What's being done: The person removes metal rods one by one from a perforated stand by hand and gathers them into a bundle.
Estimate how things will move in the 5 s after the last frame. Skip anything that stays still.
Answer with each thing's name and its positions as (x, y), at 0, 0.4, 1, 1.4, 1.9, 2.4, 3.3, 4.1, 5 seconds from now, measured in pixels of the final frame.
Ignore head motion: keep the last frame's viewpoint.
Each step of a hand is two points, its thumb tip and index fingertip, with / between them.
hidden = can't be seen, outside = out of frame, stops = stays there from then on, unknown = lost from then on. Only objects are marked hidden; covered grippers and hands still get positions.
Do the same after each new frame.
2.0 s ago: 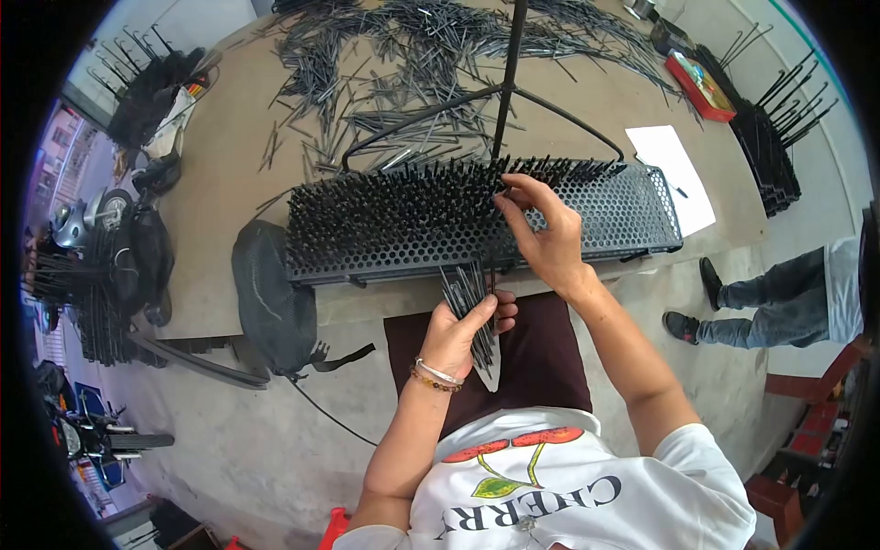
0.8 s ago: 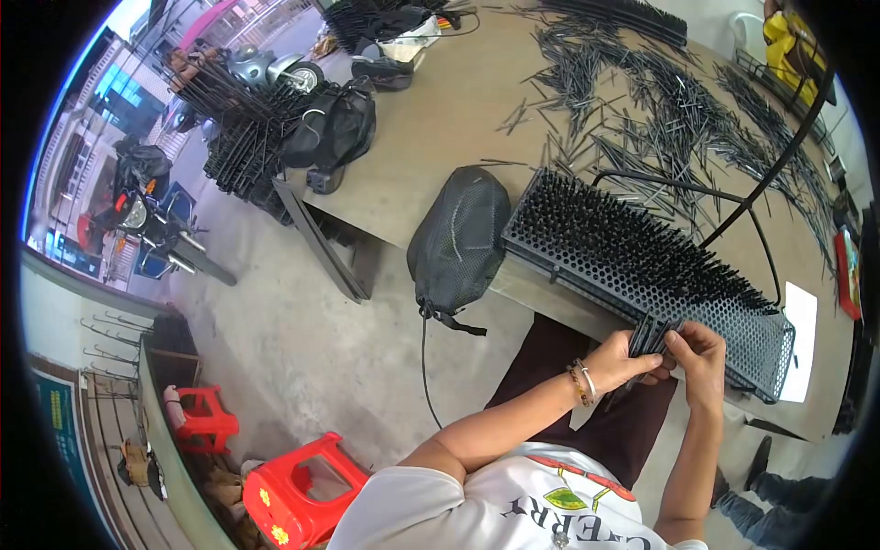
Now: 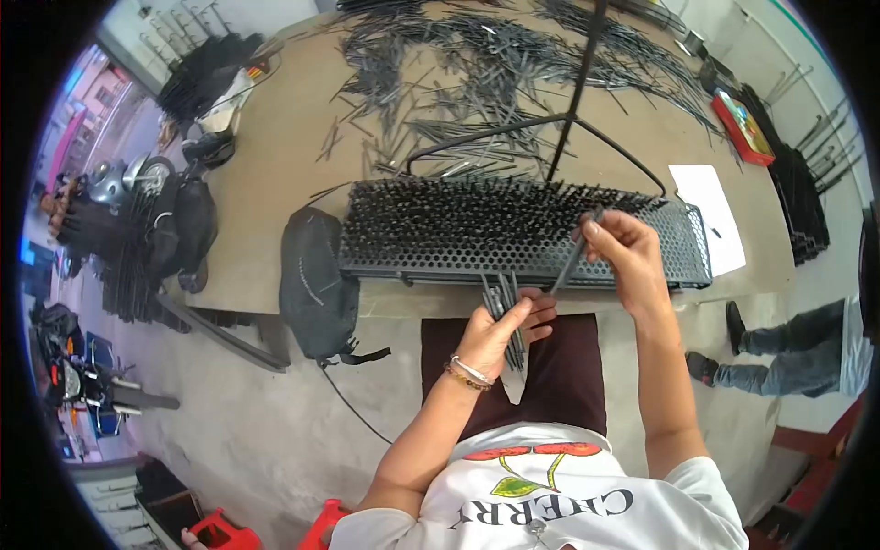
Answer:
bundle of thin metal rods: (506, 316) (510, 324) (525, 324) (525, 334) (515, 332) (522, 328) (540, 330) (560, 319) (557, 319)
small bunch of metal rods: (575, 256) (552, 293) (658, 220) (626, 93) hidden hidden (612, 276) (637, 196) (613, 200)
left hand: (527, 301)/(537, 293) (533, 308)/(541, 299) (552, 314)/(554, 309) (549, 320)/(558, 317) (537, 316)/(548, 312) (538, 314)/(548, 309) (563, 317)/(571, 310) (581, 298)/(587, 298) (580, 308)/(585, 305)
right hand: (591, 226)/(584, 228) (557, 268)/(557, 267) (676, 204)/(669, 203) (628, 69)/(632, 67) (616, 49)/(625, 45) (586, 75)/(588, 68) (627, 255)/(621, 244) (639, 198)/(641, 187) (619, 210)/(625, 196)

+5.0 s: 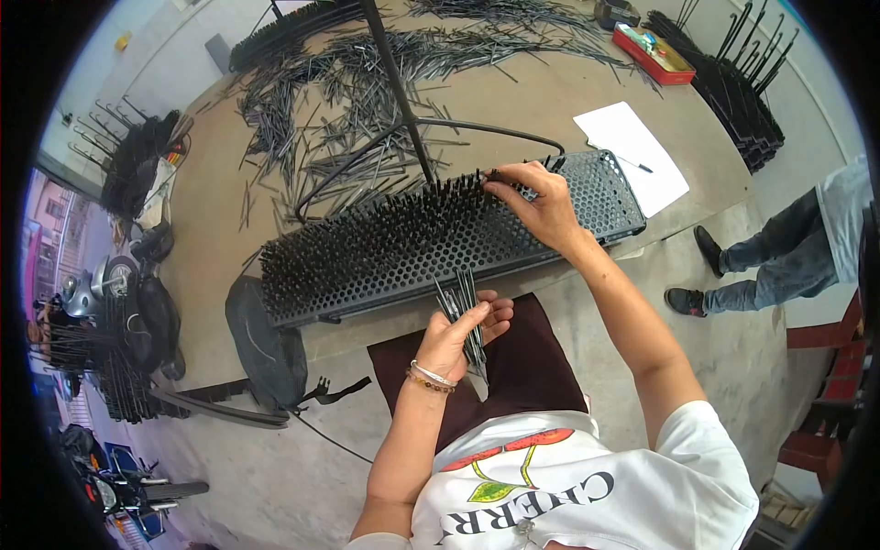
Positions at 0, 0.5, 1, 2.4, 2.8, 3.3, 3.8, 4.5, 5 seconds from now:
left hand: (483, 303)/(493, 296) (494, 305)/(505, 297) (496, 306)/(509, 296) (486, 300)/(498, 285) (480, 301)/(491, 287) (482, 297)/(493, 289) (489, 287)/(505, 280) (481, 297)/(495, 288) (483, 301)/(498, 289)
right hand: (494, 190)/(496, 174) (494, 199)/(493, 178) (497, 195)/(495, 171) (480, 268)/(485, 268) (482, 272)/(479, 269) (489, 275)/(484, 265) (487, 185)/(482, 180) (475, 194)/(470, 185) (471, 216)/(462, 199)

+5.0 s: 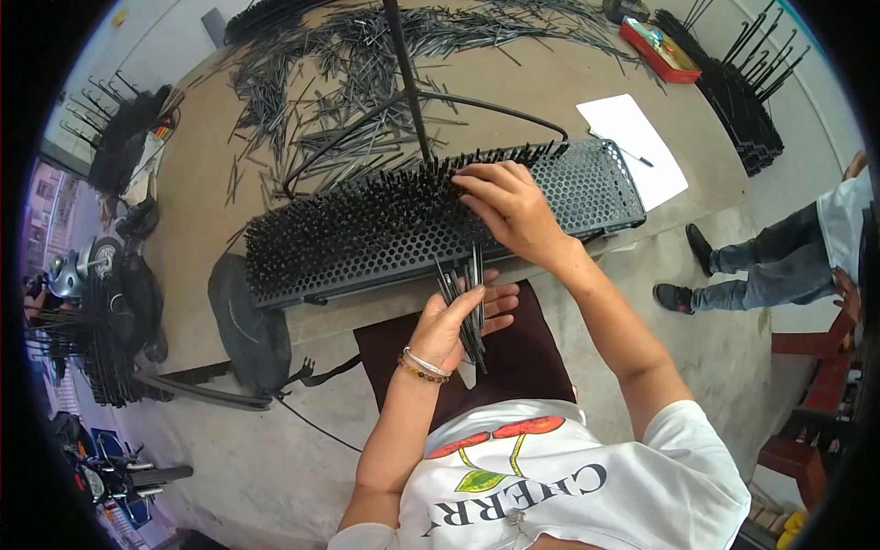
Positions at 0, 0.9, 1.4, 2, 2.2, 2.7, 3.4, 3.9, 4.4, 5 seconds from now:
bundle of thin metal rods: (465, 305) (472, 300) (471, 303) (470, 306) (472, 306) (465, 304) (455, 314) (445, 319) (445, 320) (421, 329)
right hand: (472, 198)/(463, 179) (497, 165)/(496, 144) (498, 170)/(490, 147) (492, 188)/(483, 165) (491, 184)/(486, 166) (481, 229)/(479, 210) (482, 175)/(485, 167) (465, 191)/(466, 177) (460, 200)/(460, 182) (424, 290)/(431, 292)

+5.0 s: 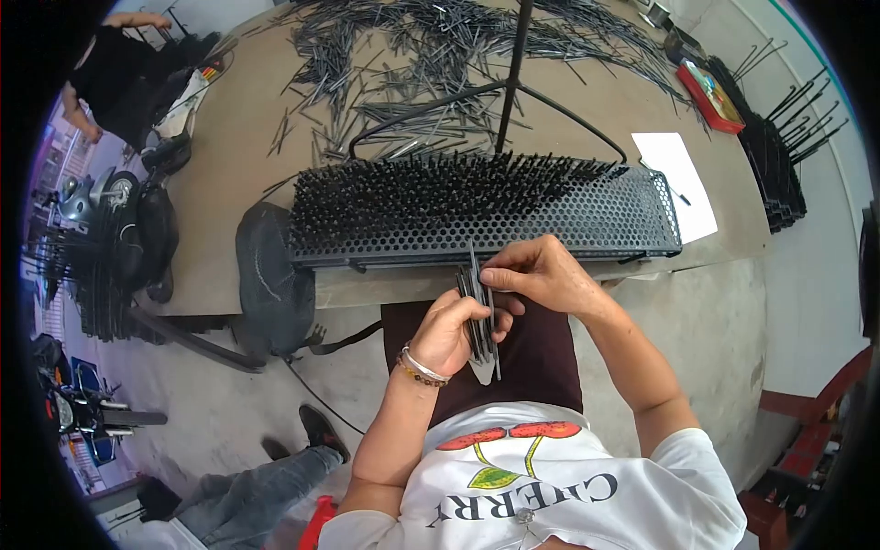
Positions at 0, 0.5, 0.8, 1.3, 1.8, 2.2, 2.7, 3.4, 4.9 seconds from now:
bundle of thin metal rods: (477, 311) (468, 323) (464, 322) (356, 300) (373, 289) (415, 291) (445, 306) (454, 305) (457, 296)
small bunch of metal rods: hidden (472, 277) (482, 272) (471, 198) (468, 197) (458, 205) hidden hidden hidden
left hand: (483, 304)/(505, 285) (479, 302)/(502, 296) (485, 309)/(501, 298) (369, 273)/(371, 267) (382, 275)/(385, 275) (434, 296)/(441, 285) (458, 302)/(472, 296) (469, 300)/(484, 290) (474, 293)/(482, 286)
right hand: (489, 273)/(492, 277) (478, 253)/(475, 256) (486, 245)/(483, 245) (483, 185)/(488, 176) (477, 192)/(482, 181) (467, 204)/(469, 191) (468, 209)/(465, 192) (479, 269)/(474, 271) (500, 267)/(494, 259)

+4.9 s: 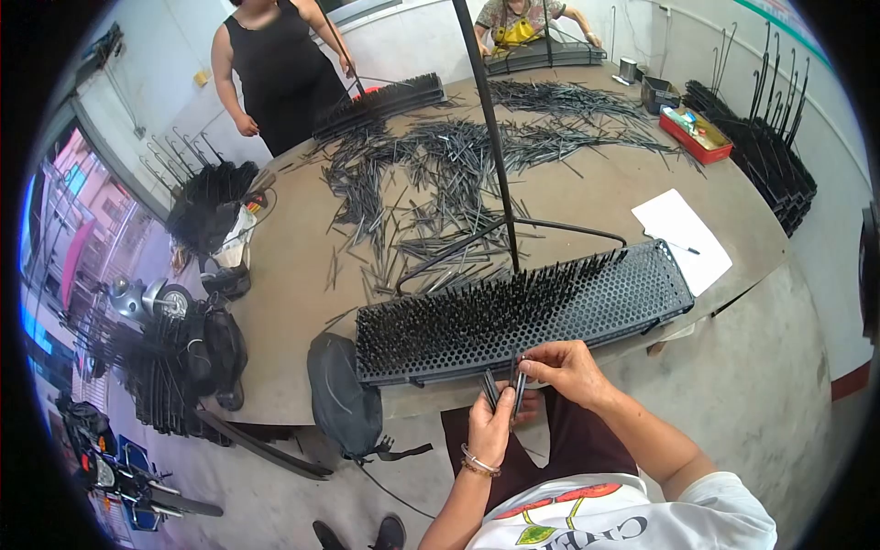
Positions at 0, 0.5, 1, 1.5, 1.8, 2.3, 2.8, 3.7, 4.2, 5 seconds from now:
small bunch of metal rods: (518, 386) (526, 381) (542, 359) (538, 360) (541, 356) (540, 359) (539, 357) (540, 357) (531, 286) (506, 317)
right hand: (526, 366)/(522, 360) (532, 366)/(528, 361) (554, 337)/(547, 330) (553, 339)/(548, 330) (555, 339)/(550, 330) (552, 342)/(547, 333) (552, 343)/(547, 336) (554, 339)/(550, 331) (549, 273)/(545, 258) (515, 318)/(511, 306)

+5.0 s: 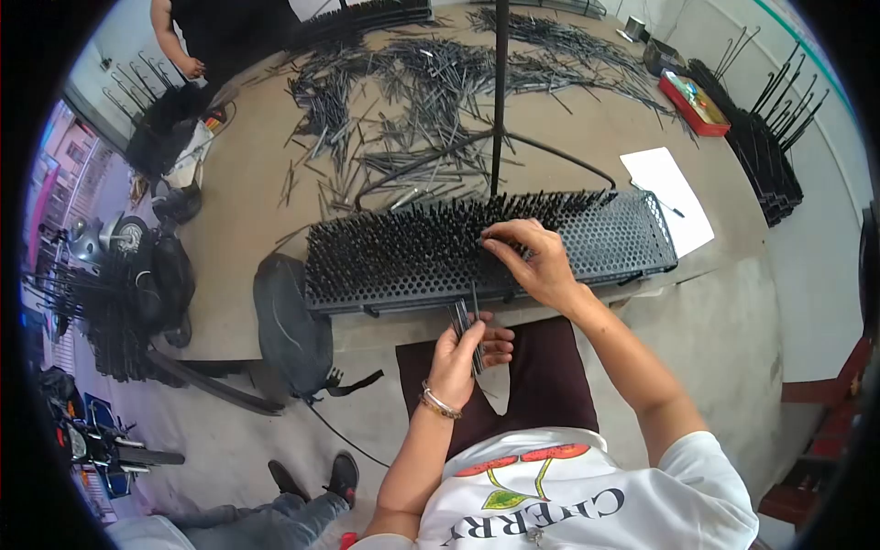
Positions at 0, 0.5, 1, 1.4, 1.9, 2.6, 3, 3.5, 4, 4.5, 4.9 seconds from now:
bundle of thin metal rods: (467, 334) (471, 334) (474, 337) (490, 330) (464, 324) (480, 331) (496, 326) (494, 317) (497, 312) (493, 321) (489, 317)
left hand: (478, 324)/(489, 319) (484, 325)/(495, 321) (487, 324)/(503, 318) (497, 326)/(513, 319) (472, 326)/(483, 310) (488, 329)/(501, 322) (507, 321)/(520, 318) (503, 315)/(516, 314) (507, 316)/(518, 310) stops
right hand: (493, 245)/(491, 231) (489, 258)/(481, 239) (502, 282)/(497, 273) (525, 226)/(532, 203) (509, 228)/(514, 208) (492, 304)/(491, 291) (519, 296)/(516, 286) (546, 253)/(544, 239) (533, 226)/(534, 211) (522, 292)/(517, 275) (541, 268)/(536, 259)

